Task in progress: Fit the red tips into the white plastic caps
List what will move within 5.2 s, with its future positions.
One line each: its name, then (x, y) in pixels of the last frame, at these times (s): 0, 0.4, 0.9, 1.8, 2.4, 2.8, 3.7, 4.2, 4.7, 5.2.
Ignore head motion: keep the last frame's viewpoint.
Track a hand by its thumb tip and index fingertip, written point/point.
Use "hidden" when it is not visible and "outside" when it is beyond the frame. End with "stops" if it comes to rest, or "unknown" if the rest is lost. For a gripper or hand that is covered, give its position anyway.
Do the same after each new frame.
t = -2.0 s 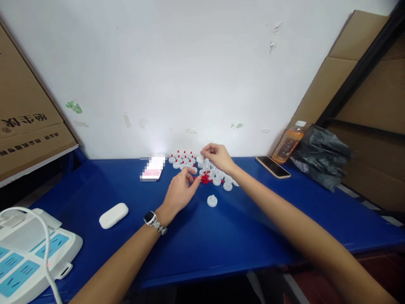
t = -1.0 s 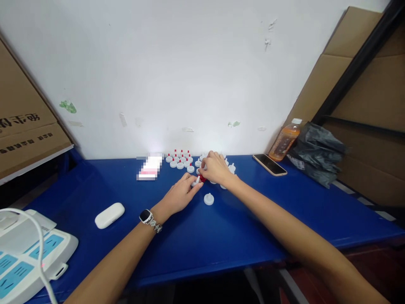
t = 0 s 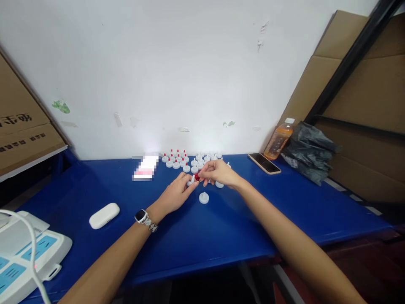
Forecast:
white plastic cap: (191, 181) (191, 179) (195, 182) (195, 152) (191, 156) stops
white plastic cap: (204, 198) (204, 198) (204, 198) (204, 198) (204, 198) (204, 198) (196, 182) (191, 178) stops
small red tip: (199, 174) (197, 173) hidden hidden hidden (192, 152) stops
left hand: (198, 182)/(193, 188) (198, 181)/(195, 186) (200, 185)/(197, 184) (194, 181)/(193, 178) (194, 183)/(193, 184) (192, 183)/(193, 185) (203, 187)/(203, 184) (195, 179)/(195, 183) stops
right hand: (197, 176)/(202, 176) (196, 170)/(202, 174) (193, 170)/(203, 176) (196, 147)/(197, 149) (192, 152)/(191, 152) (196, 150)/(196, 152) (199, 178)/(201, 182) (202, 174)/(201, 171) stops

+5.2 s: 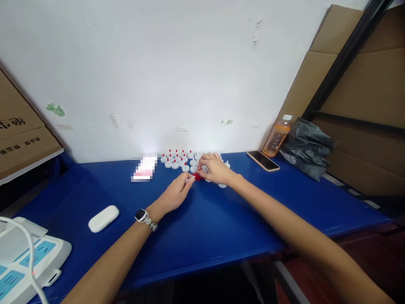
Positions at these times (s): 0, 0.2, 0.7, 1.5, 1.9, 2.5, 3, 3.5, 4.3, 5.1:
white plastic cap: (190, 179) (190, 175) (192, 180) (189, 184) (194, 154) (190, 156) (190, 156) (191, 156) hidden hidden
small red tip: hidden (198, 167) (197, 174) (191, 180) hidden hidden hidden hidden hidden hidden
left hand: (195, 179)/(195, 183) (193, 176)/(193, 183) (198, 183)/(196, 180) (198, 185)/(196, 183) (202, 189)/(198, 173) (204, 192)/(202, 182) (204, 192)/(203, 183) (204, 193)/(203, 185) (191, 180)/(192, 183) (196, 180)/(195, 174)
right hand: (199, 172)/(199, 171) (198, 167)/(199, 169) (197, 174)/(199, 177) (192, 181)/(195, 185) (197, 150)/(196, 151) (192, 153)/(189, 153) (192, 153)/(189, 152) (193, 153)/(190, 153) (191, 157)/(193, 156) (192, 169)/(194, 175)

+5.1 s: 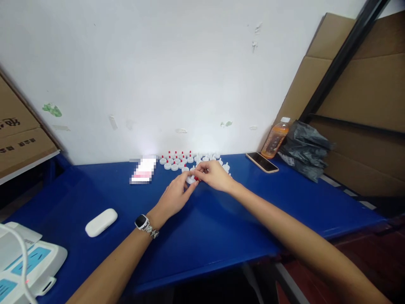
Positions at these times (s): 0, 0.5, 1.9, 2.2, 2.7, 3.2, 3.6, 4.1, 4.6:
white plastic cap: (190, 179) (186, 179) (192, 182) (193, 184) (195, 185) (194, 183) (197, 163) (189, 164) hidden
left hand: (197, 182)/(196, 176) (192, 181)/(191, 181) (199, 185)/(198, 185) (199, 186)/(198, 187) (200, 187)/(198, 190) (201, 185)/(200, 175) (200, 190)/(195, 196) (202, 190)/(192, 200) (197, 191)/(192, 197)
right hand: (192, 171)/(195, 177) (199, 179)/(200, 177) (199, 175)/(199, 176) (199, 174)/(200, 176) (199, 178)/(199, 180) (197, 178)/(199, 180) (197, 158)/(198, 160) (187, 159)/(187, 161) (199, 164)/(198, 165)

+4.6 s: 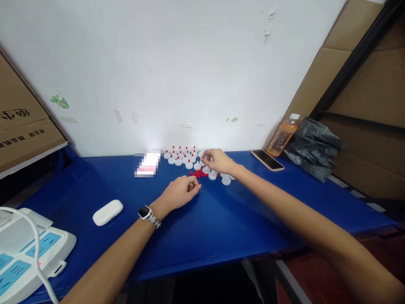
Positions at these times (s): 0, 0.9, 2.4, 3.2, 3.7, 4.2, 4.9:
white plastic cap: hidden (191, 172) (192, 177) (202, 181) (205, 161) (196, 162) (195, 163)
left hand: (201, 186)/(196, 191) (196, 175)/(195, 169) (197, 180)/(192, 186) (208, 185)/(201, 189) (204, 182)/(199, 179) (201, 183)/(194, 189) (201, 185)/(196, 190)
right hand: (203, 160)/(202, 160) (195, 167)/(195, 170) (207, 168)/(205, 169) (203, 174)/(206, 176) (206, 155)/(206, 158) (197, 158)/(195, 159) (195, 159)/(193, 161)

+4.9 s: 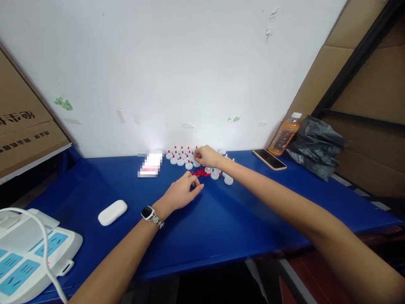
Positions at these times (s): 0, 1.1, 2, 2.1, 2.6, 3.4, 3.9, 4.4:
white plastic cap: hidden (200, 165) (194, 176) (194, 176) (195, 178) (195, 179) (199, 181) (196, 182)
small red tip: hidden hidden hidden hidden (205, 165) (202, 173) (203, 176) hidden
left hand: (204, 185)/(198, 190) (200, 173)/(193, 164) (200, 176)/(195, 182) (200, 176)/(195, 182) (202, 179)/(198, 181) (203, 180)/(199, 183) (204, 184)/(200, 186) (203, 183)/(203, 182)
right hand: (197, 159)/(195, 161) (204, 159)/(204, 162) (207, 175)/(208, 176) (207, 175)/(209, 177) (205, 164)/(204, 166) (203, 174)/(201, 173) (205, 175)/(205, 175) (201, 184)/(205, 184)

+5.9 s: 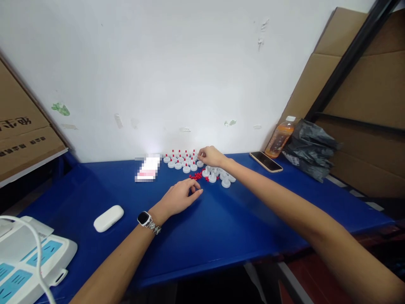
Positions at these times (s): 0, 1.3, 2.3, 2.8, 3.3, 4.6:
white plastic cap: hidden (196, 182) (197, 182) (198, 184) (199, 184) (204, 186)
left hand: (202, 191)/(200, 192) (204, 184)/(202, 181) (204, 184)/(201, 187) (206, 186)/(202, 188) (206, 186)/(202, 188) (212, 189)/(209, 188)
right hand: (200, 157)/(199, 158) (201, 177)/(201, 181) (209, 180)/(209, 179) (217, 182)/(217, 181) (214, 183)/(215, 183) (208, 182)/(208, 185)

